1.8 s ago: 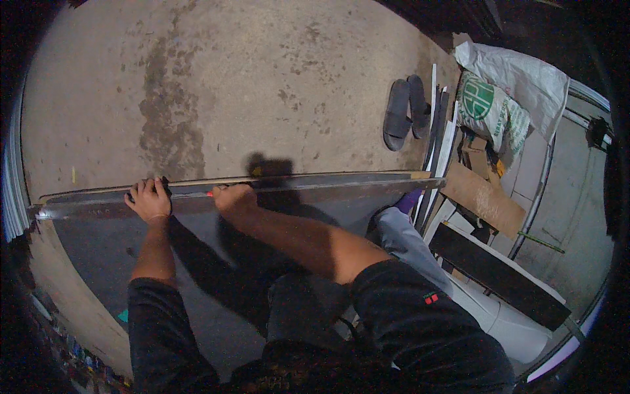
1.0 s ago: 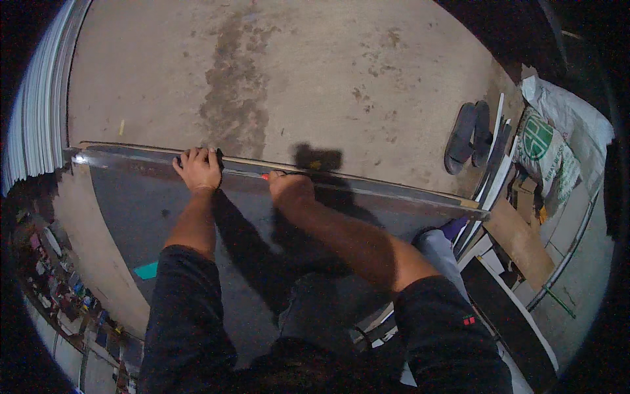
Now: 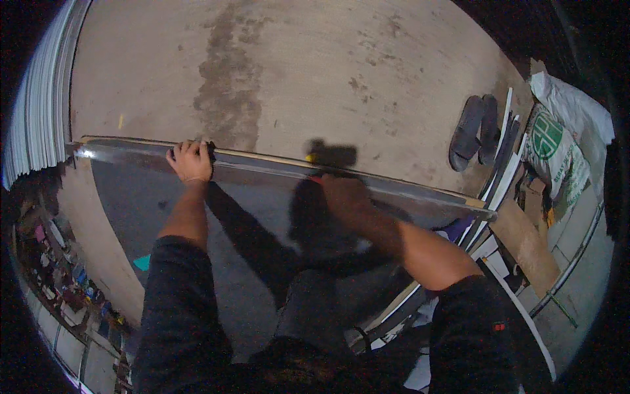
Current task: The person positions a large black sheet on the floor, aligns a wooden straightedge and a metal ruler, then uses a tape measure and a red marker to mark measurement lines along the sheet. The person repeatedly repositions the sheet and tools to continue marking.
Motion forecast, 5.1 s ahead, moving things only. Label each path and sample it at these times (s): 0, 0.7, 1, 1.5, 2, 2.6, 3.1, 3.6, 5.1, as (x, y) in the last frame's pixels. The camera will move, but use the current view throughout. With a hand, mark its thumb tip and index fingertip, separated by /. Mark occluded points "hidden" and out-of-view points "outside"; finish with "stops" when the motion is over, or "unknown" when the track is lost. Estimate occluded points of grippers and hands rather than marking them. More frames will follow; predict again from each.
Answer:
red utility knife: (317, 180) (398, 197) (440, 205) (465, 209) (489, 198) (291, 156) (296, 159) (269, 153) (268, 160)
long metal straightedge: (251, 177) (263, 186) (264, 187) (245, 192) (258, 182) (243, 169) (245, 173) (233, 170) (196, 168)
left hand: (203, 142)/(198, 143) (186, 146)/(179, 145) (175, 143)/(169, 140) (155, 146)/(151, 143) (166, 146)/(168, 145) (207, 140)/(203, 141) (225, 148)/(221, 149) (220, 149)/(216, 147) (166, 152)/(161, 148)
right hand: (331, 188)/(334, 185) (413, 206)/(412, 198) (450, 213)/(450, 209) (474, 216)/(473, 211) (491, 212)/(493, 206) (301, 163)/(306, 161) (301, 166)/(307, 163) (270, 159)/(279, 155) (271, 166)/(279, 162)

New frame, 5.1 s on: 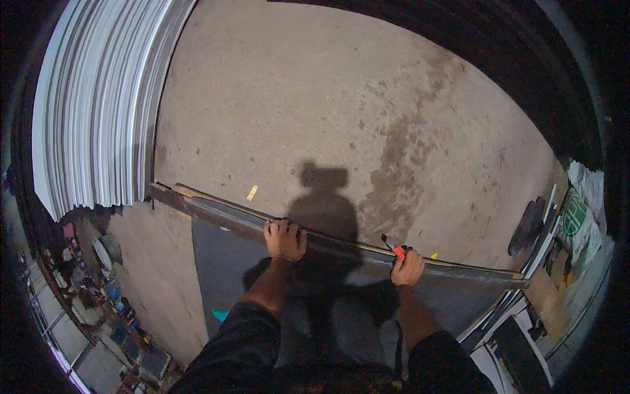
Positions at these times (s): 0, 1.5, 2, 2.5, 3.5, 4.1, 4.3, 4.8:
red utility knife: (398, 251) (432, 246) (432, 239) (415, 238) (383, 257) (288, 305) (233, 326) (214, 305)
long metal straightedge: (345, 257) (376, 192) (381, 192) (364, 197) (382, 176) stops
large black foam sheet: (310, 320) (310, 320) (310, 320) (310, 320) (270, 314) (280, 370) (277, 365) (275, 370)
left hand: (303, 232)/(295, 226) (321, 216)/(318, 193) (328, 210)/(325, 190) (300, 219)/(283, 199) (169, 274)/(176, 264) (179, 323)/(180, 306) (177, 316)/(176, 299) (201, 334)/(193, 322)
right hand: (400, 257)/(407, 255) (440, 252)/(447, 235) (442, 243)/(447, 229) (417, 246)/(421, 231) (376, 263)/(388, 258) (301, 310)/(295, 305) (250, 329)/(240, 326) (211, 315)/(226, 299)

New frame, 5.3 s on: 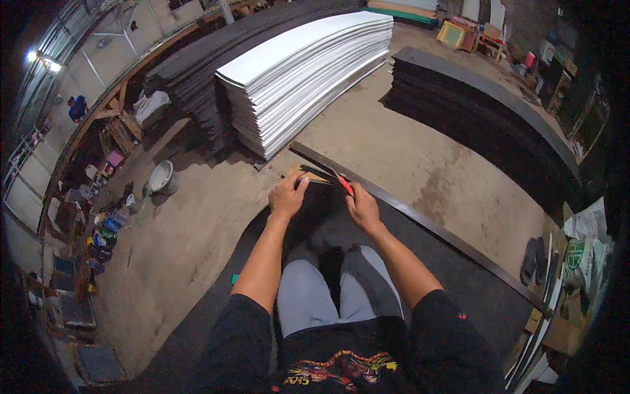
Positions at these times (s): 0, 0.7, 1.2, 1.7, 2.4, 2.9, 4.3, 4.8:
red utility knife: (345, 185) (340, 197) (348, 194) (387, 207) (372, 195) (365, 211) (391, 226) (406, 229)
large black foam sheet: (332, 276) (337, 266) (333, 271) (339, 271) (339, 268) (338, 269) (402, 290) (404, 292)
left hand: (306, 179)/(302, 173) (305, 172)/(302, 168) (300, 174)/(297, 170) (292, 176)/(290, 176) (346, 200)/(338, 194) (342, 197)/(340, 190) (366, 211)/(362, 204) (365, 213)/(361, 206)
right hand: (345, 195)/(350, 185) (352, 208)/(350, 197) (360, 206)/(359, 203) (386, 218)/(390, 209) (370, 199)/(374, 197) (375, 222)/(376, 217) (400, 238)/(402, 232) (416, 238)/(416, 237)

